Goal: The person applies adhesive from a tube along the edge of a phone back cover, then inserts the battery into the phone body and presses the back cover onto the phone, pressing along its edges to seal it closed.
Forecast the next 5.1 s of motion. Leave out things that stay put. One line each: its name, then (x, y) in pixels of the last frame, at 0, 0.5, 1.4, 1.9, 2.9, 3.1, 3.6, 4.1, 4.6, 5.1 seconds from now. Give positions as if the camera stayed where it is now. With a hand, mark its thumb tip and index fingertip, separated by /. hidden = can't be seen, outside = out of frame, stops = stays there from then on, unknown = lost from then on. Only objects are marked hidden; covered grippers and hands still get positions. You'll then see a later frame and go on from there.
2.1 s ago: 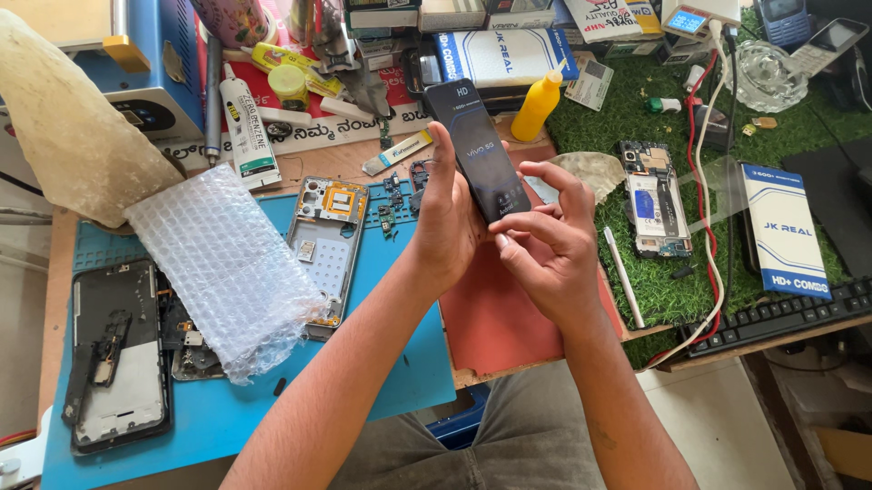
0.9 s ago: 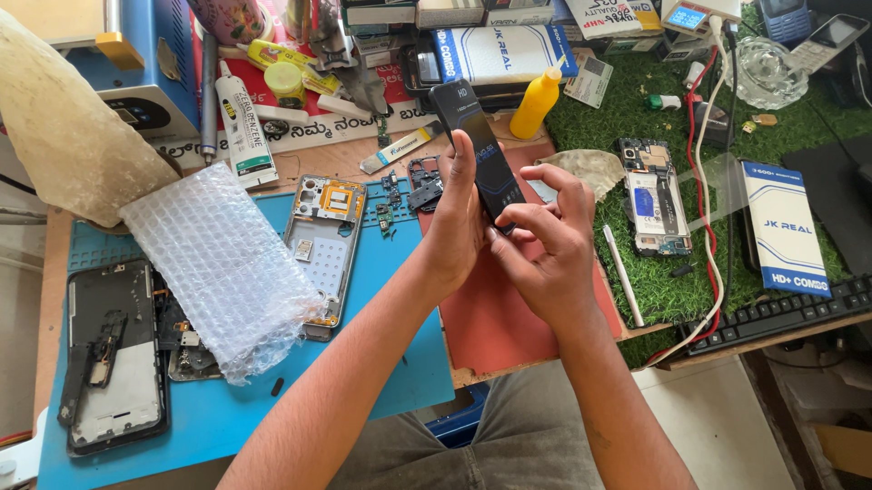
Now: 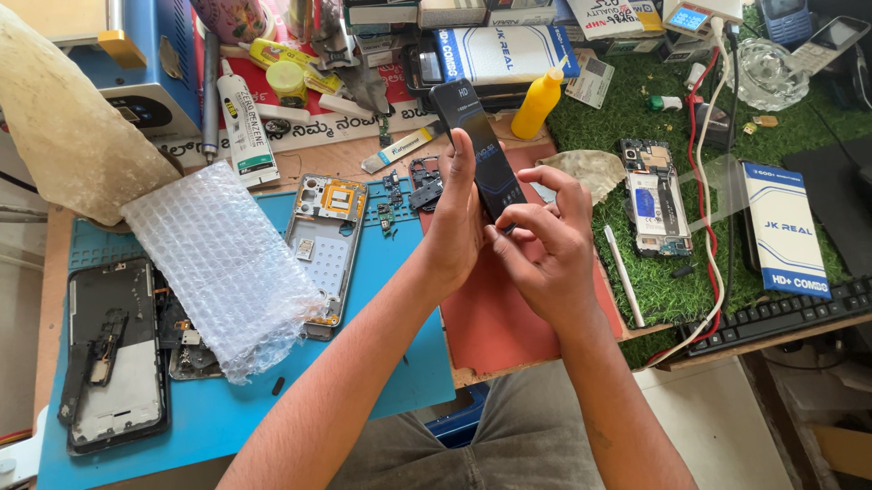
black Vivo smartphone: (481, 154) (498, 152) (490, 147) (484, 143) (481, 141) (478, 141) (480, 142) (483, 144) (491, 148) (511, 156)
left hand: (449, 137)/(485, 138) (438, 132)/(528, 143) (426, 125)/(515, 127) (421, 122)/(519, 132) (422, 127)/(515, 133) (418, 123)/(513, 128) (419, 124)/(510, 128) (424, 126)/(510, 127) (427, 130)/(527, 140) (448, 141)/(533, 144)
right hand: (497, 231)/(499, 220) (495, 227)/(503, 195) (482, 244)/(497, 228) (478, 244)/(496, 208) (472, 249)/(490, 209) (471, 253)/(487, 232) (470, 255)/(479, 225) (472, 252)/(481, 226) (467, 251)/(482, 219) (497, 232)/(532, 172)

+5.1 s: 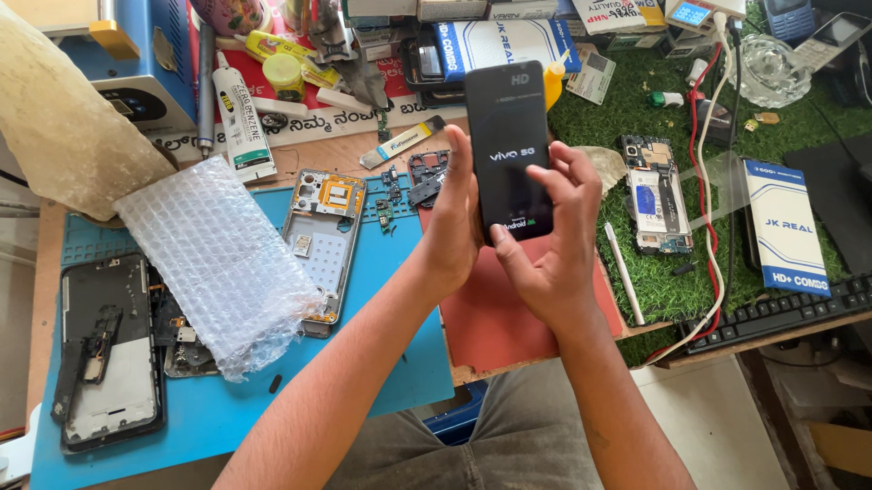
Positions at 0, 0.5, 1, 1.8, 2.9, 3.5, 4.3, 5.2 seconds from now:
black Vivo smartphone: (511, 152) (525, 157) (526, 159) (529, 159) (528, 161) (512, 159) (526, 166) (519, 170)
left hand: (448, 136)/(533, 140) (476, 145)/(535, 137) (476, 148)/(540, 144) (486, 158)/(532, 140) (483, 155)/(546, 146) (453, 132)/(543, 157) (479, 145)/(542, 157) (477, 134)/(545, 166)
right hand: (497, 229)/(532, 168) (504, 231)/(576, 173) (511, 229)/(578, 175) (507, 233)/(574, 170) (512, 234)/(572, 170) (557, 204)/(554, 179) (560, 202)/(559, 198) (565, 201)/(557, 200)

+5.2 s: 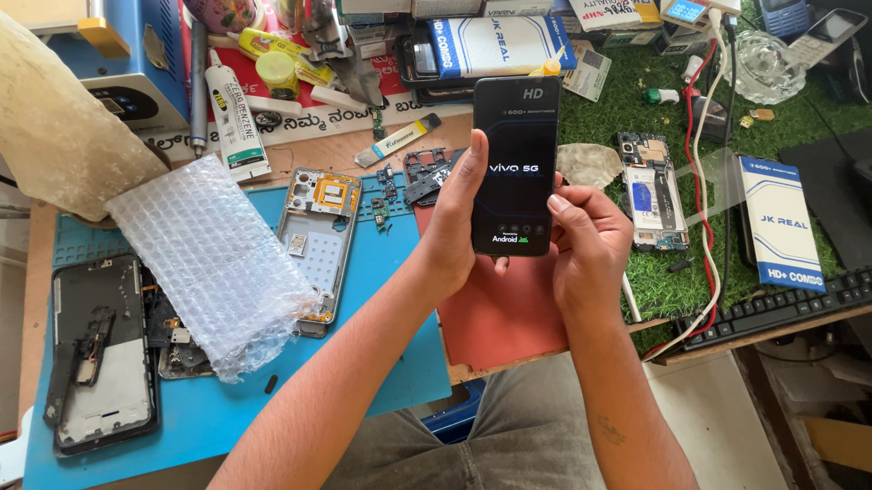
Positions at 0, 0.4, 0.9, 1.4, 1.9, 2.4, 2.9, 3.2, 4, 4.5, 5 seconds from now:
black Vivo smartphone: (515, 167) (514, 168) (518, 170) (529, 178) (531, 185) (533, 188) (538, 192) (534, 195) (544, 213) stops
left hand: (472, 132)/(541, 164) (469, 134)/(542, 167) (469, 134)/(547, 173) (483, 142)/(531, 166) (533, 184)/(537, 162) (515, 164)/(538, 170) (543, 200)/(545, 176) (544, 214)/(541, 175) (557, 255)/(548, 198) stops
right hand: (561, 199)/(553, 198) (568, 194)/(553, 199) (569, 199)/(557, 204) (581, 193)/(568, 215) (556, 203)/(567, 187) (562, 204)/(571, 194) (569, 207)/(577, 203) (565, 212)/(576, 206) (577, 205)/(572, 197) stops

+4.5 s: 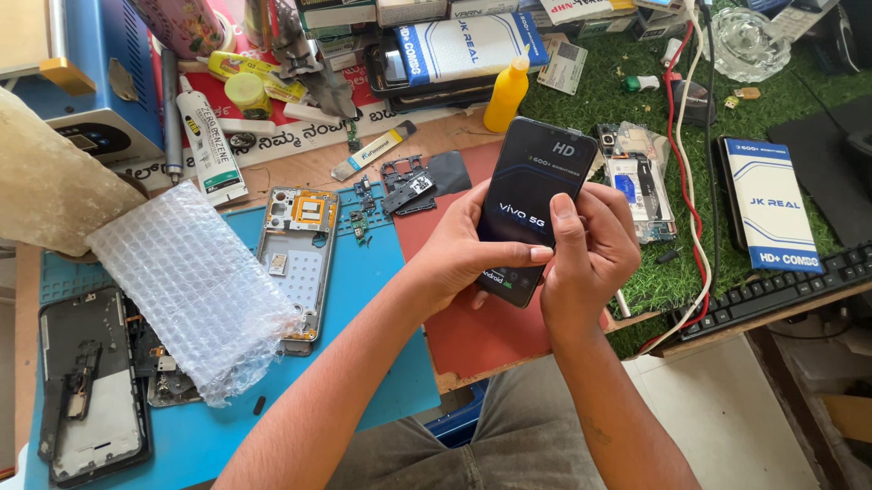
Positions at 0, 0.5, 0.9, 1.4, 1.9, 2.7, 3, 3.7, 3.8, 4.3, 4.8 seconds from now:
black Vivo smartphone: (529, 211) (528, 211) (525, 212) (522, 214) (524, 208) (526, 195) (526, 196) (539, 201) (529, 199) (502, 208) (501, 208)
left hand: (545, 254)/(533, 193) (542, 252)/(533, 197) (535, 247)/(531, 194) (531, 247)/(533, 200) (536, 246)/(529, 196) (541, 233)/(532, 185) (541, 232)/(531, 189) (553, 244)/(538, 190) (535, 206)/(521, 159) (490, 164)/(483, 138) (477, 152)/(486, 144)
right hand: (562, 200)/(558, 188) (558, 201)/(557, 189) (556, 206)/(553, 189) (551, 212)/(552, 191) (552, 208)/(553, 188) (559, 194)/(549, 185) (560, 195)/(550, 185) (575, 193)/(561, 181) (568, 192)/(553, 174) (541, 197)/(527, 177) (534, 196)/(521, 182)

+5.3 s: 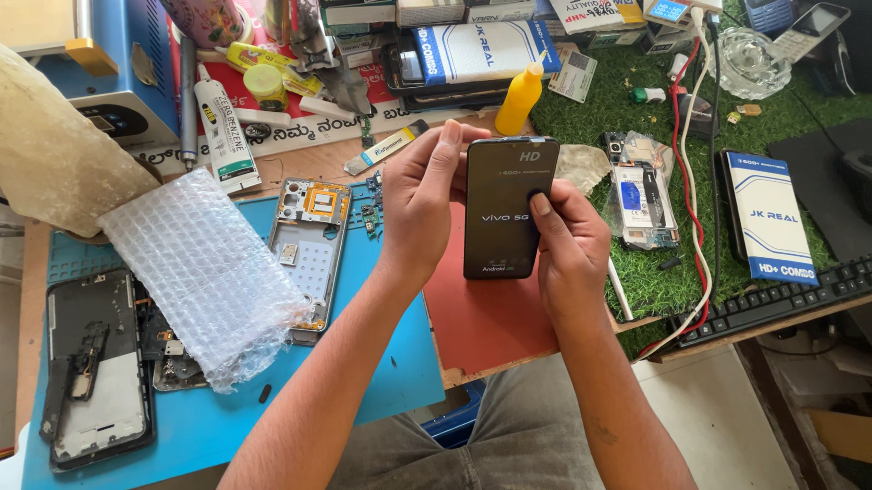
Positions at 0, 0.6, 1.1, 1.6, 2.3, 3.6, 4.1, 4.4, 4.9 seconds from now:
left hand: (449, 129)/(485, 140) (477, 148)/(479, 132) (450, 130)/(454, 121) (471, 144)/(473, 132) (460, 132)/(463, 129) (499, 150)/(497, 130) (501, 153)/(498, 137) (500, 164)/(501, 131) (504, 156)/(493, 129)

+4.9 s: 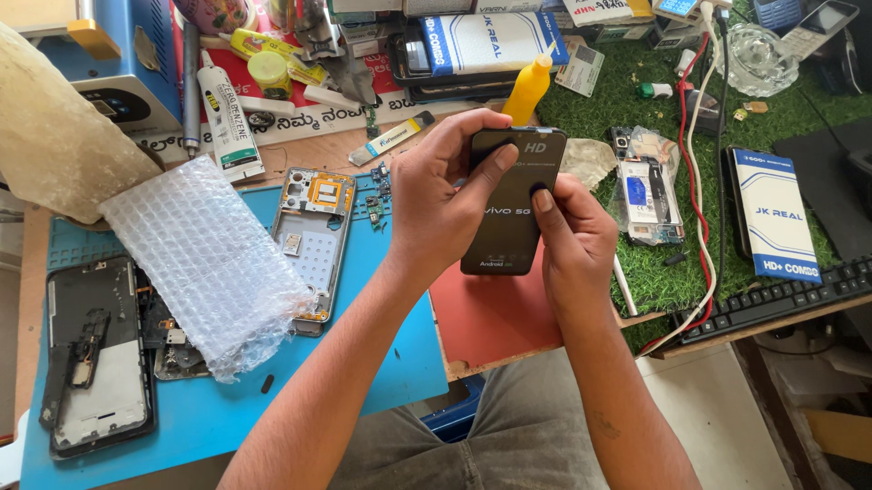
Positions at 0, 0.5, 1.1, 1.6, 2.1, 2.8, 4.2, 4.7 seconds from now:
black Vivo smartphone: (510, 203) (509, 206) (509, 207) (507, 204) (505, 203) (505, 207) (474, 187) (467, 181)
left hand: (510, 149)/(500, 121) (508, 151)/(498, 122) (509, 150)/(498, 126) (508, 150)/(501, 119) (519, 164)/(502, 111) (517, 163)/(498, 124) (440, 116)/(460, 127) (428, 109)/(453, 118)
right hand: (540, 196)/(529, 184) (541, 197)/(527, 190) (543, 197)/(527, 195) (540, 196)/(524, 181) (525, 202)/(523, 184) (529, 203)/(523, 189) (516, 206)/(509, 191) (510, 215)/(507, 205)

